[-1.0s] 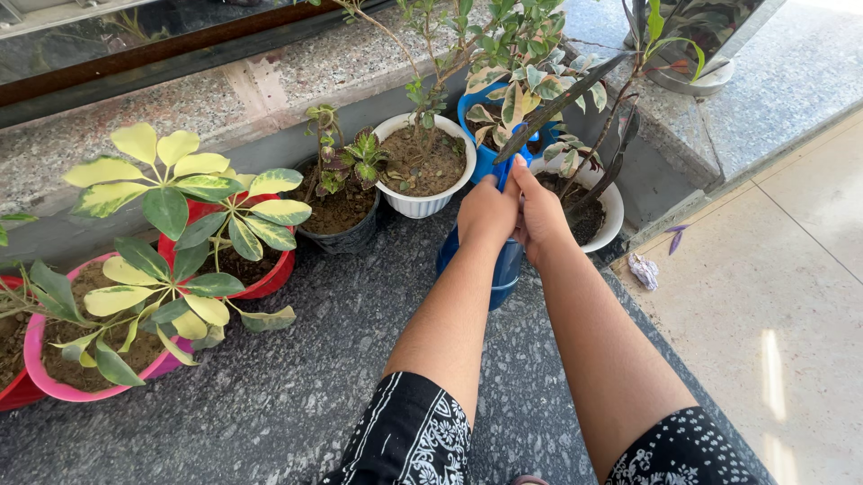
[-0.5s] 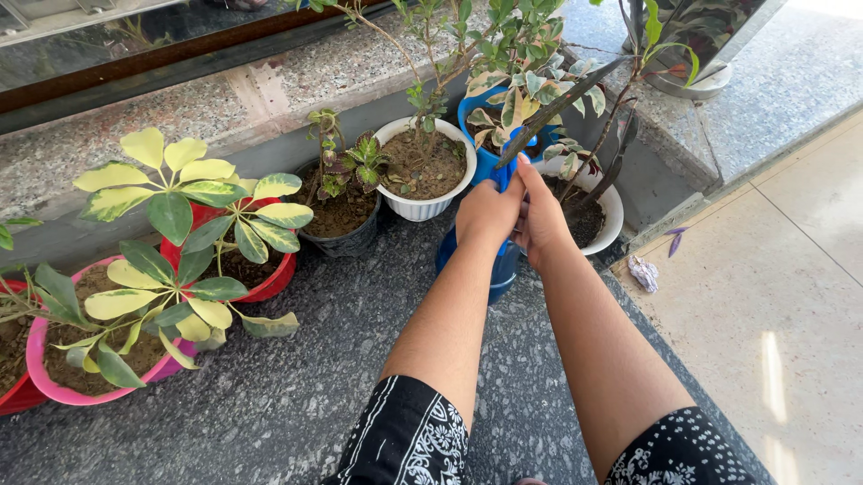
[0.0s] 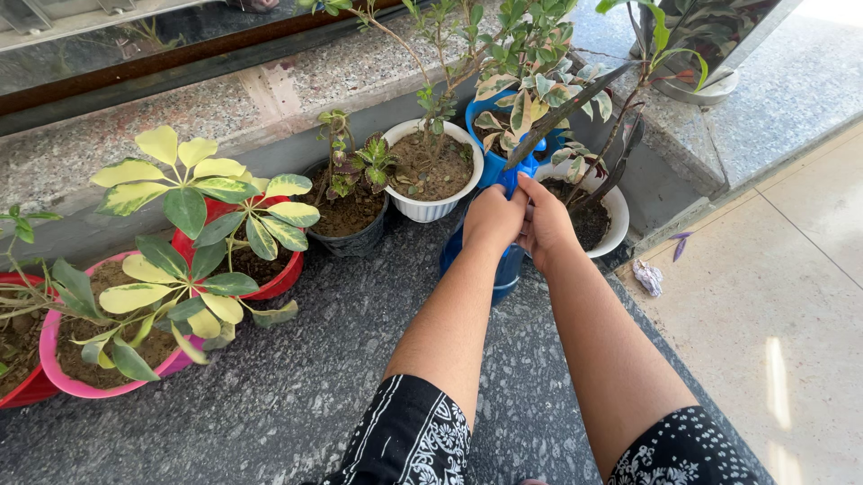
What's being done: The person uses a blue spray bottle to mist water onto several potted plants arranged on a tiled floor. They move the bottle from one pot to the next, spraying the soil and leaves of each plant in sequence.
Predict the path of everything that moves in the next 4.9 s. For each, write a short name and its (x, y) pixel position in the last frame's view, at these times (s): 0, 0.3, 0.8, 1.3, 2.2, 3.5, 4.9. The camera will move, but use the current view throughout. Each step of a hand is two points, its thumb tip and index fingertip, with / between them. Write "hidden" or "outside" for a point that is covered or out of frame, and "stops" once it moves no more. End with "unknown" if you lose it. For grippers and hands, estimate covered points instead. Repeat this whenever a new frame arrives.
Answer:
blue spray bottle: (498, 232) (498, 232) (493, 233) (455, 233) (430, 233) (435, 229) (432, 222)
left hand: (526, 182)/(512, 204) (524, 172)/(504, 197) (518, 179)/(501, 202) (469, 185)/(457, 206) (445, 189)/(435, 207) (445, 179)/(437, 204) (445, 174)/(434, 196)
right hand: (523, 175)/(510, 188) (524, 166)/(507, 186) (519, 173)/(508, 188) (467, 178)/(457, 193) (441, 179)/(435, 196) (443, 173)/(435, 194) (445, 168)/(436, 191)

